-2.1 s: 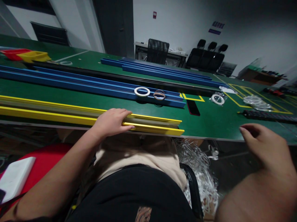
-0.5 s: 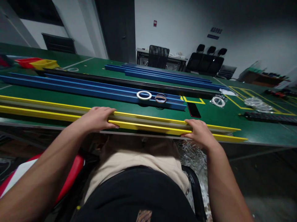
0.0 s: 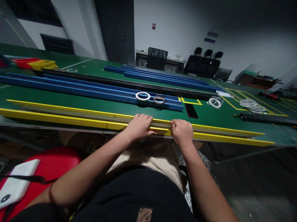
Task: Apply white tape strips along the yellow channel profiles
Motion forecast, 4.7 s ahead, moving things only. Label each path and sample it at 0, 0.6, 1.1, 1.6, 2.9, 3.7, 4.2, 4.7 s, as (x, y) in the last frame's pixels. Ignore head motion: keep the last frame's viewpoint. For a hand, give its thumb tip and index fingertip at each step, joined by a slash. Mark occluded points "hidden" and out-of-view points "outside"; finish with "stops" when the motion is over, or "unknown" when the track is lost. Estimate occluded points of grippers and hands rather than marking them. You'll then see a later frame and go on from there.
yellow channel profile: (137, 124) (149, 126) (151, 132) (165, 125) (222, 100) (117, 87) (163, 126) (161, 126)
left hand: (155, 133)/(153, 120) (131, 130)/(130, 117) (128, 134)/(132, 123) (150, 136)/(160, 122) (185, 157)/(209, 140) (141, 107)/(159, 87) (151, 127)/(153, 117) (153, 132)/(158, 117)
right hand: (168, 123)/(170, 124) (194, 133)/(193, 138) (191, 136)/(185, 135) (205, 124)/(205, 119) unknown

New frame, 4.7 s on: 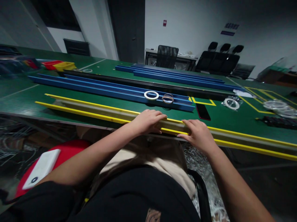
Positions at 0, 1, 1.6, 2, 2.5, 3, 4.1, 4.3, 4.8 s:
yellow channel profile: (169, 126) (213, 134) (241, 137) (241, 137) (238, 138) stops
white tape roll: (151, 95) (151, 95) (151, 95) (151, 95) (155, 95) (154, 96) (154, 101) (155, 99) (154, 101)
left hand: (161, 133)/(166, 118) (150, 129)/(155, 114) (153, 127)/(149, 116) (155, 128)/(151, 116) (153, 113)/(152, 107) (152, 95)/(153, 95) (152, 99)/(152, 101) (152, 96)/(149, 98) (154, 100)/(153, 102)
right hand: (178, 135)/(181, 121) (197, 123)/(196, 125) (188, 109)/(189, 112) (155, 103)/(153, 98) (160, 95)/(157, 96) (158, 95)/(156, 93) (156, 104)/(155, 102) stops

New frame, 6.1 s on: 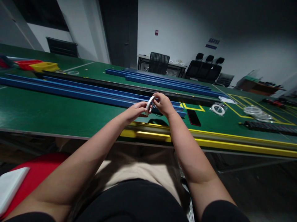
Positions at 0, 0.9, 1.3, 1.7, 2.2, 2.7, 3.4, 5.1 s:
white tape roll: (150, 105) (150, 102) (148, 103) (147, 105) (154, 126) (157, 124) (160, 121) (156, 116)
left hand: (149, 110)/(152, 107) (147, 104)/(145, 98) (145, 100)/(141, 99) (138, 98)/(135, 100) (127, 119)/(126, 120) (122, 125)/(116, 123) (120, 124)/(117, 122) (133, 127)/(134, 127)
right hand: (153, 100)/(151, 97) (154, 99)/(155, 100) (146, 100)/(150, 95) (143, 116)/(138, 106) (146, 128)/(137, 125) (145, 129)/(138, 129) (145, 130)/(145, 132) (142, 132)/(144, 132)

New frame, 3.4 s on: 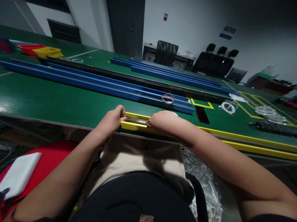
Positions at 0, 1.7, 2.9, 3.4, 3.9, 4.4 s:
yellow channel profile: (230, 141) (230, 141) (240, 143) (233, 142) (187, 132) (184, 132)
white tape roll: (170, 117) (166, 112) (203, 128) (202, 131) (203, 130) (204, 129)
left hand: (128, 118)/(124, 115) (141, 122)/(142, 121) (162, 126)/(161, 123) (171, 127)/(170, 126) (126, 121)/(122, 121) (145, 124)/(143, 122)
right hand: (154, 125)/(153, 127) (151, 127)/(152, 127) (184, 130)/(186, 128) (185, 129)/(190, 128) unknown

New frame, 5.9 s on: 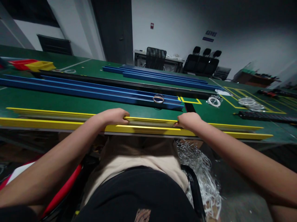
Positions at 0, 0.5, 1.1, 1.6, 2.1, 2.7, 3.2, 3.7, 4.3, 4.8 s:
yellow channel profile: (132, 125) (132, 125) (105, 124) (104, 122) (108, 122) (78, 120) (72, 120) (81, 120) (64, 120) (48, 120)
white tape roll: (195, 125) (194, 124) (197, 125) (196, 123) (196, 124) (191, 123) (197, 124) (196, 124) (186, 125) (175, 118)
left hand: (129, 122)/(126, 122) (165, 126)/(162, 124) (138, 123)/(135, 122) (139, 123)/(136, 122) (172, 125)/(171, 124) (132, 122)/(129, 121) (134, 121)/(131, 120) (174, 125)/(171, 123) (149, 121)/(145, 121) (139, 120)/(136, 119)
right hand: (173, 126)/(181, 123) (174, 127)/(178, 124) (182, 122)/(184, 121) (177, 125)/(181, 123) (179, 124)/(181, 123) (179, 121)/(179, 119) (178, 123)/(183, 122) (179, 122)/(182, 122) (173, 120)/(177, 121) (165, 121)/(168, 120)

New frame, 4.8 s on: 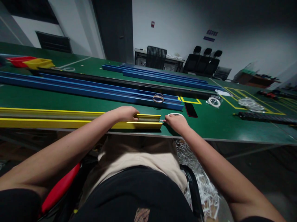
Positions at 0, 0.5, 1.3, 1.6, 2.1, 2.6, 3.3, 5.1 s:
yellow channel profile: (46, 118) (53, 118) (53, 118) (53, 118) (53, 118) (43, 118) (42, 119) (66, 73)
left hand: (139, 120)/(136, 119) (159, 121)/(158, 119) (159, 121)/(159, 121) (158, 123)/(159, 121) (158, 122)/(160, 121) (159, 123)/(158, 119) (152, 135)/(153, 135) unknown
right hand: (165, 121)/(168, 120) (161, 120)/(160, 118) (162, 118)/(161, 119) (165, 116)/(163, 108) (171, 115)/(166, 114) (154, 129)/(160, 110) (156, 128)/(158, 118) (145, 158)/(150, 139)

